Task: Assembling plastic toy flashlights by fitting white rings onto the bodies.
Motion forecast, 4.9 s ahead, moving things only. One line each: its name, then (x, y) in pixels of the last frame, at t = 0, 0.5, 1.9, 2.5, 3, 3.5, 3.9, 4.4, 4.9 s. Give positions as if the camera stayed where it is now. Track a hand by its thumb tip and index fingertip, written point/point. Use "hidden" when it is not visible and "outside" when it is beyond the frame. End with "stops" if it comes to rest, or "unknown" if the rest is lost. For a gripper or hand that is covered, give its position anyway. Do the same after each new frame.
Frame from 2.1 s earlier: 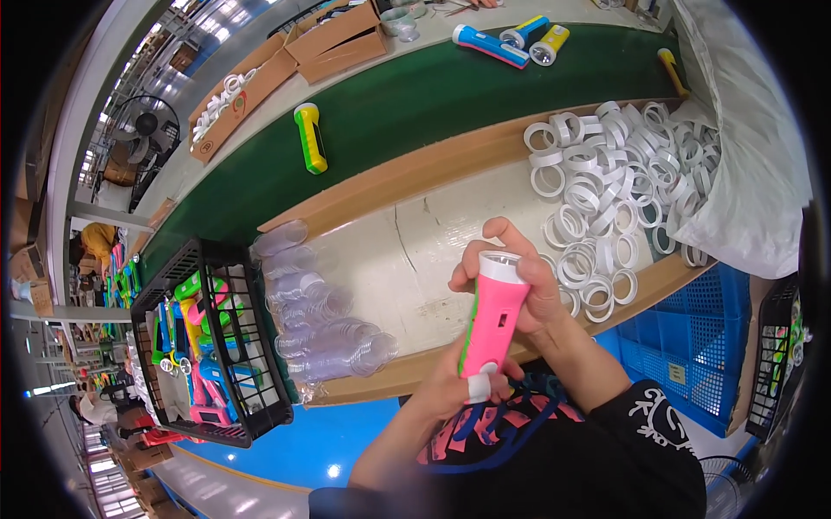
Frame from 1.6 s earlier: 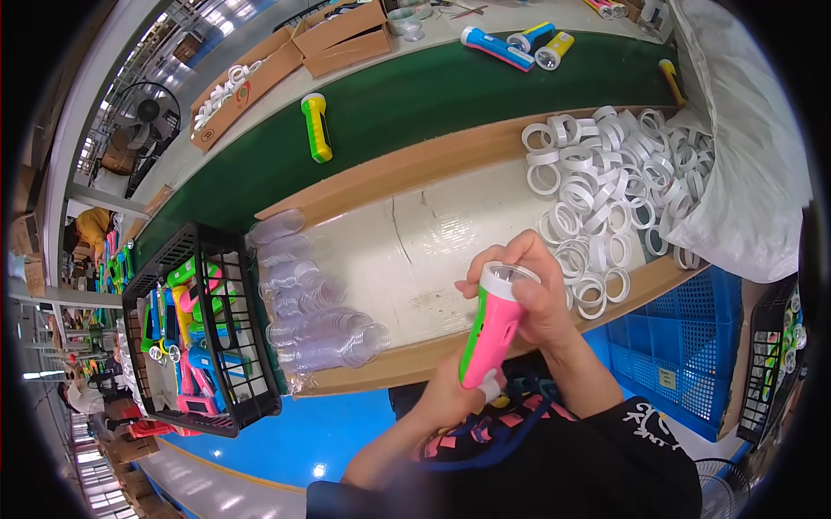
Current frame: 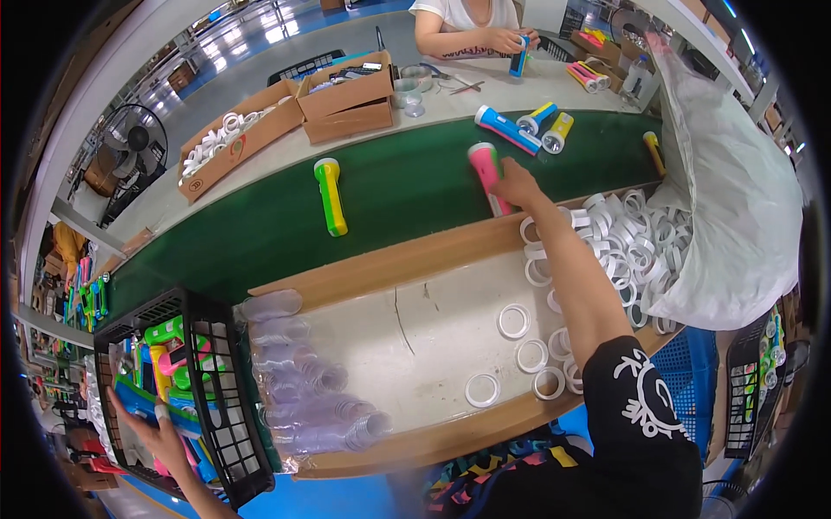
pink and green flashlight: (491, 179) (495, 219) (509, 427) (444, 342) (531, 136) stops
blue and green flashlight: (156, 406) (421, 348) (453, 350) (453, 350) (453, 350) (453, 350) (453, 350) (448, 345) (397, 336)
white plastic ring: (482, 389) (482, 389) (482, 389) (482, 389) (477, 387) (473, 320) (477, 330) (514, 305) (472, 317)
clear plastic lens: hidden hidden hidden hidden hidden hidden (465, 331) (515, 315) (473, 325)
left hand: (156, 408)/(116, 389) (419, 362)/(398, 305) (509, 498)/(542, 450) (476, 382)/(446, 341) (292, 302)/(289, 292) (316, 317)/(320, 299) (439, 326)/(440, 315) (435, 370)/(426, 327) (403, 380)/(377, 329)
right hand: (488, 187)/(502, 165) (536, 247)/(503, 192) (577, 380)/(535, 369) (518, 311)/(519, 287) (480, 404)/(480, 385) (467, 344)/(466, 300) (462, 356)/(471, 296) (494, 349)/(507, 293) (466, 352)/(472, 300)

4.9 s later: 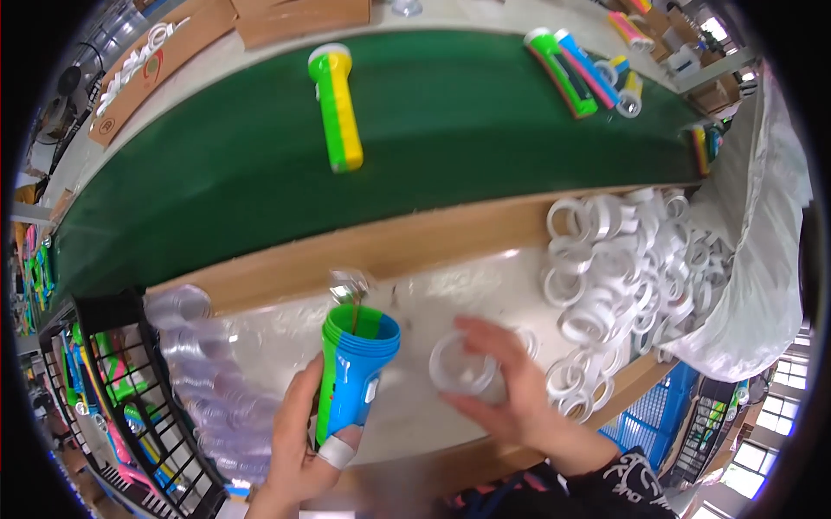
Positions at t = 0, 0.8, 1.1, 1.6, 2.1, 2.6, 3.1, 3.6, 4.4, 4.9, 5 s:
pink and green flashlight: (562, 74) (562, 74) (562, 74) (562, 74) (562, 74) (562, 74) (562, 74) (562, 74) (593, 78) (568, 65) (564, 60)
blue and green flashlight: (348, 383) (374, 512) outside (468, 483) (481, 487) (500, 479) outside (482, 500) (274, 179) (316, 141) (319, 153)
white plastic ring: (465, 366) (484, 469) (516, 518) (512, 446) (528, 447) (549, 428) outside (518, 448) (275, 92) (316, 83) (314, 88)
clear plastic lens: (462, 366) (458, 430) hidden hidden hidden hidden hidden hidden hidden hidden hidden
left hand: (358, 436)/(319, 358) outside/(335, 470) outside (390, 483)/(452, 455) (407, 484)/(453, 439) (442, 457)/(452, 413) outside/(468, 515) (419, 471)/(441, 434) (287, 246)/(244, 195) (303, 201)/(264, 164) (304, 204)/(260, 165)
right hand: (446, 395)/(467, 335) (450, 459)/(457, 428) (470, 490)/(453, 465) (479, 381)/(432, 383) (502, 397)/(445, 392) (553, 386)/(491, 348) outside (516, 395)/(450, 388) (581, 120)/(596, 101) (586, 106)/(598, 70) (586, 124)/(595, 73)

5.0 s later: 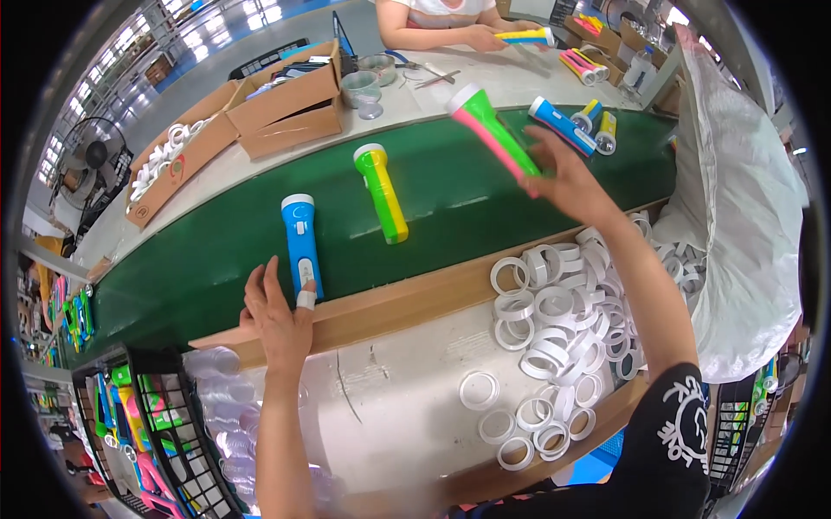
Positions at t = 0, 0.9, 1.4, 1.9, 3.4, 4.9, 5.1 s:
pink and green flashlight: (495, 134) (451, 504) outside (450, 462) (432, 168) (415, 151) (415, 151)
white plastic ring: (478, 388) (478, 388) (478, 388) (478, 388) (478, 388) (363, 429) (369, 429)
left hand: (307, 289)/(272, 261) outside/(466, 499) outside (471, 501)/(441, 476) (179, 472)/(161, 467) (289, 394)/(289, 386) (296, 393)/(293, 385)
right hand: (522, 186)/(526, 135) outside/(437, 465) (555, 500)/(510, 501) (512, 493)/(473, 463) (442, 235)/(442, 204) (381, 439)/(358, 403) (386, 438)/(358, 404)

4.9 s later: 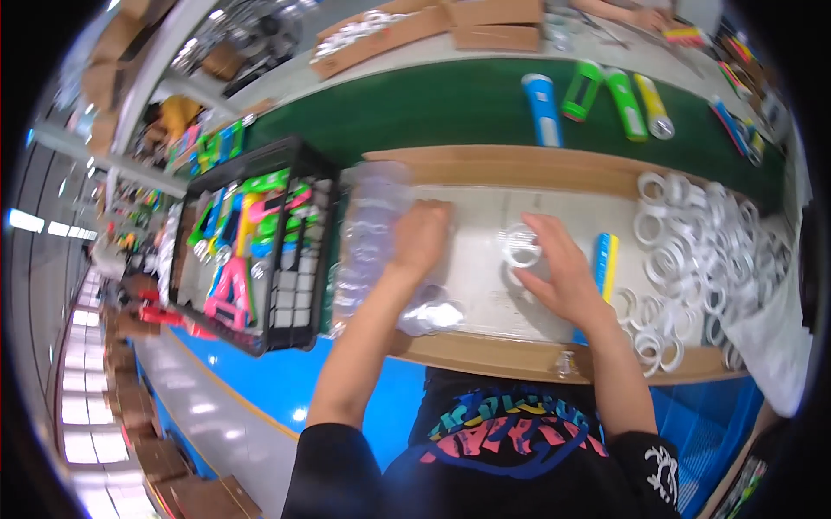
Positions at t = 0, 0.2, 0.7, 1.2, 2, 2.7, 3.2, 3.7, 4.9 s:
blue and yellow flashlight: (602, 275) (602, 275) (602, 275) (602, 275) (538, 228) (501, 251) (562, 336) (541, 295) (581, 324)
white plastic ring: (522, 247) (530, 247) (523, 251) (537, 247) (618, 269) (569, 279) (615, 325) (583, 273) (610, 285)
clear plastic lens: hidden hidden hidden (541, 247) (626, 270) (576, 284) hidden hidden (623, 283)
left hand: (443, 225)/(445, 219) (447, 229)/(448, 221) (426, 223)/(430, 206) (502, 195)/(511, 183) (484, 251)/(494, 206) (450, 289)/(444, 245) (474, 360)/(498, 316) (488, 332)/(498, 288) (561, 376)/(551, 329)
right hand: (524, 274)/(529, 219) (528, 276)/(529, 221) (524, 278)/(524, 226) (532, 279)/(555, 209) (614, 300)/(648, 239) (569, 315)/(587, 266) (578, 377)/(596, 290) (613, 259)/(573, 242) (621, 285)/(614, 262)

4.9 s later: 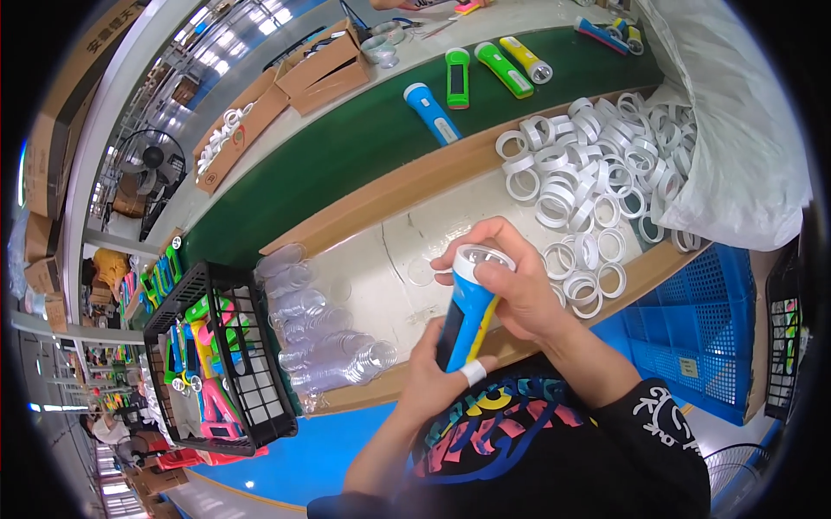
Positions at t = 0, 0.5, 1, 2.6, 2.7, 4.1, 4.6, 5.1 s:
blue and yellow flashlight: (469, 315) (475, 331) (479, 311) (422, 303) (422, 303) (463, 323) (465, 301) (481, 319)
white plastic ring: (484, 263) (498, 274) (496, 267) (420, 250) (419, 249) (477, 266) (481, 254) (483, 269)
pile of white rings: (591, 169) (591, 169) (591, 169) (577, 186) (576, 186) (483, 224) stops
clear plastic lens: (486, 258) (490, 254) (494, 250) (428, 233) (428, 234) hidden hidden hidden
left hand: (494, 363)/(466, 326) (487, 377)/(473, 339) (499, 347)/(472, 314) (440, 335)/(441, 298) (442, 340)/(444, 302) (441, 376)/(431, 337) (437, 354)/(403, 311) (475, 373)/(438, 326)
right hand: (478, 263)/(470, 243) (505, 275)/(501, 272) (489, 251)/(481, 237) (603, 147)/(614, 138) (601, 152)/(611, 146) (422, 292)/(415, 274) (446, 264)/(420, 245) (440, 280)/(412, 257)

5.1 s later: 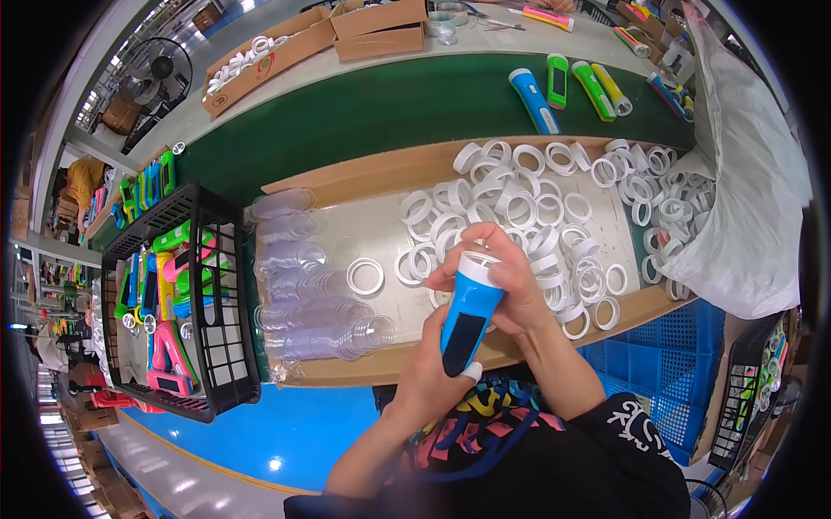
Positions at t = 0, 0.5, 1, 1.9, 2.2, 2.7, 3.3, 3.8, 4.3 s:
blue and yellow flashlight: (469, 315) (415, 113) (448, 59) stops
blue and green flashlight: hidden (192, 305) (192, 305) (178, 330) (237, 311) (259, 292) (337, 335) (406, 352) (421, 309)
white plastic ring: (482, 267) (381, 76) (414, 50) stops
white plastic ring: (365, 276) (365, 276) (365, 276) (372, 282) (373, 283) (392, 307) (454, 324) (488, 294) (470, 263)
left hand: (487, 367)/(459, 312) (379, 184)/(340, 135) (191, 326)/(178, 293) (191, 365)/(198, 304) (238, 336)/(257, 302) (265, 325)/(281, 264) (403, 364)/(351, 312) (361, 418)/(350, 343) (369, 353)/(413, 320)
right hand: (504, 265)/(466, 234) (424, 266)/(422, 234) (411, 287)/(394, 258) (369, 271)/(371, 263) (392, 299)/(365, 271) (398, 341)/(371, 280) (444, 362)/(431, 267) (464, 306)/(437, 274) (463, 240)/(428, 246)

